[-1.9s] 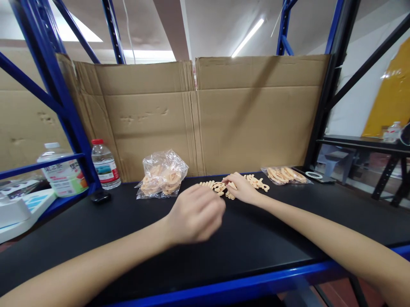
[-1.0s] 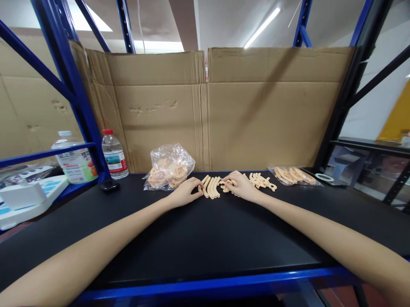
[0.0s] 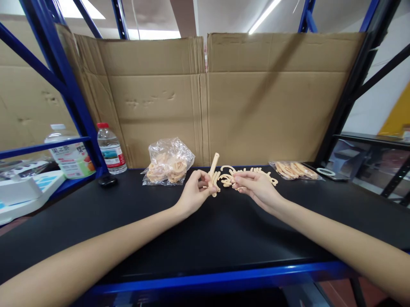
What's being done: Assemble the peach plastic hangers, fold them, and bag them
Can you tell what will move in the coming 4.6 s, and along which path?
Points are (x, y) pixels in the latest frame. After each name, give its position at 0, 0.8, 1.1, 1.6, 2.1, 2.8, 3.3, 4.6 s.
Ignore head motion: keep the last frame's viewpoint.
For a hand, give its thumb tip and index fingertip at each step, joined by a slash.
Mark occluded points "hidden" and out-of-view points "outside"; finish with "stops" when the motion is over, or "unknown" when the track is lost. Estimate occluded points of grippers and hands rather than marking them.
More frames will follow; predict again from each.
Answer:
peach plastic hanger arm: (212, 171) (207, 190) (210, 194) (210, 191) (207, 187) (206, 183) (205, 182) (203, 186)
peach plastic hanger hook: (229, 172) (230, 195) (231, 196) (232, 189) (233, 188) (228, 184) stops
peach plastic hanger arm: (234, 178) (234, 178) (234, 178) (234, 178) (234, 178) (234, 178) (235, 176) (232, 167)
left hand: (218, 188)/(209, 181) (227, 199)/(220, 196) (228, 201)/(221, 198) (231, 202)/(222, 199) (228, 198)/(217, 193) (228, 196)/(223, 191) stops
right hand: (235, 177)/(235, 176) (229, 193)/(230, 196) (229, 195)/(232, 197) (226, 198)/(231, 198) (227, 196)/(232, 197) (237, 185)/(236, 185) (238, 186)/(233, 187) (236, 181)/(237, 176)

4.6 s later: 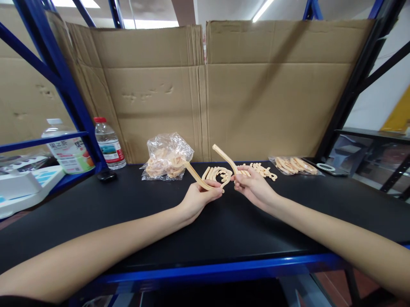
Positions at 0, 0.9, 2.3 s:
peach plastic hanger arm: (201, 181) (202, 183) (210, 191)
peach plastic hanger hook: (225, 180) (220, 184) (235, 184)
peach plastic hanger arm: (228, 159) (231, 176) (251, 197)
left hand: (225, 191)/(220, 187) (225, 196)/(221, 192) (205, 190)/(206, 186)
right hand: (234, 176)/(235, 171) (226, 191)/(226, 187) (258, 197)/(255, 194)

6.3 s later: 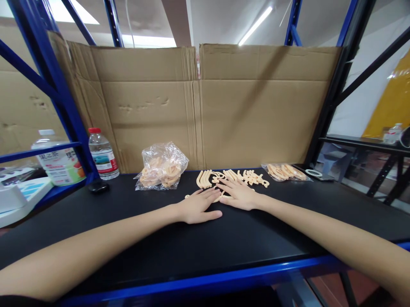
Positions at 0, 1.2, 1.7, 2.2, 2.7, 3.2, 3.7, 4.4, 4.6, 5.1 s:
peach plastic hanger arm: hidden (207, 199) (207, 196) (200, 185) (211, 182) (210, 192) (203, 196) stops
peach plastic hanger hook: (222, 191) (221, 189) (222, 188) (219, 182) (225, 176) (225, 183) (220, 185) stops
peach plastic hanger arm: (199, 179) (199, 179) (199, 179) (199, 179) (199, 179) (199, 179) (200, 180) (191, 174) (196, 174) (200, 195)
peach plastic hanger hook: hidden hidden hidden hidden hidden hidden (218, 176) (228, 171) (227, 187) (223, 195)
left hand: (222, 215)/(223, 195) (198, 198)/(204, 199) (194, 199)/(199, 190) (193, 197)/(199, 193) (197, 194)/(200, 194) (199, 190)/(200, 190) (193, 186)/(201, 180) (192, 185)/(197, 187) (196, 183)/(200, 187) (210, 205)/(198, 190)
right hand: (219, 201)/(216, 184) (241, 201)/(244, 201) (242, 201)/(244, 202) (246, 199)/(245, 200) (249, 197)/(246, 198) (247, 185)/(244, 188) (223, 179)/(219, 181) (229, 169)/(227, 171) (229, 186)/(226, 186) (224, 205)/(223, 197)

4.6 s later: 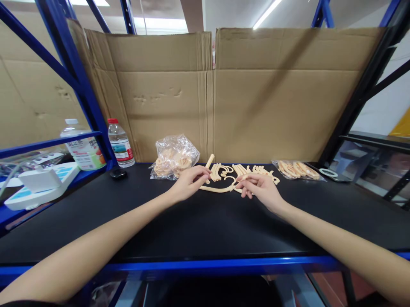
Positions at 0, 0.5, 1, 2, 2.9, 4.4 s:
peach plastic hanger arm: (208, 166) (211, 187) (208, 195) (211, 201) (211, 188) (209, 188)
peach plastic hanger hook: (238, 182) (235, 189) (239, 192) (237, 190) (227, 183) (228, 183)
left hand: (209, 176)/(212, 180) (222, 197)/(210, 182) (227, 204)/(217, 202) (229, 206)/(220, 209) (230, 201)/(223, 196) (230, 205)/(225, 197)
right hand: (241, 181)/(237, 181) (235, 199)/(234, 191) (235, 203)/(235, 199) (230, 200)/(234, 200) (238, 178)/(236, 177) (238, 186)/(238, 176)

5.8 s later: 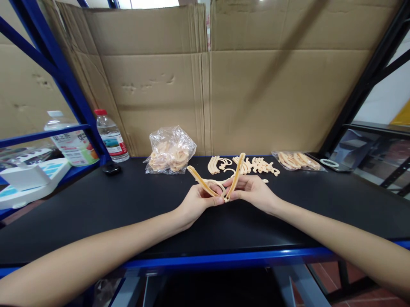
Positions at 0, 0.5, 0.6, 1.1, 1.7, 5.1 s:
peach plastic hanger arm: (204, 184) (204, 181) (203, 180) (200, 173) (212, 186) (215, 189)
peach plastic hanger hook: (220, 185) (224, 177) (223, 175) (224, 158) (233, 172) (233, 173)
peach plastic hanger arm: (236, 177) (236, 176) (237, 175) (248, 174) (251, 187) (258, 186)
left hand: (227, 201)/(222, 198) (226, 196)/(222, 193) (226, 195)/(221, 190) (205, 172)/(199, 169) (203, 185)/(203, 184) (199, 185)/(204, 184)
right hand: (229, 198)/(225, 186) (227, 196)/(226, 191) (226, 195)/(226, 189) (252, 177)/(251, 172) (256, 188)/(257, 186) (246, 164)/(242, 166)

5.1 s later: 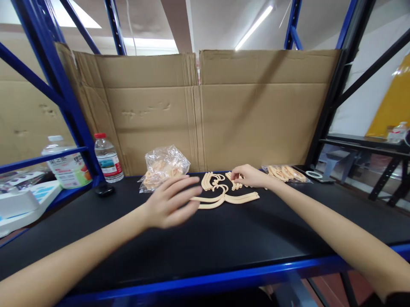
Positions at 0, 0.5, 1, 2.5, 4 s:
peach plastic hanger arm: (204, 182) (204, 181) (201, 176) (203, 209) (207, 216)
peach plastic hanger hook: (219, 177) (216, 177) (222, 165) (230, 197) (226, 200)
left hand: (191, 204)/(195, 203) (203, 179)/(202, 178) (200, 179)/(200, 175) (218, 212)/(211, 210) (220, 219)/(214, 218)
right hand: (237, 181)/(234, 183) (222, 181)/(218, 181) (226, 167)/(224, 167) (227, 205)/(228, 203) (222, 206)/(228, 209)

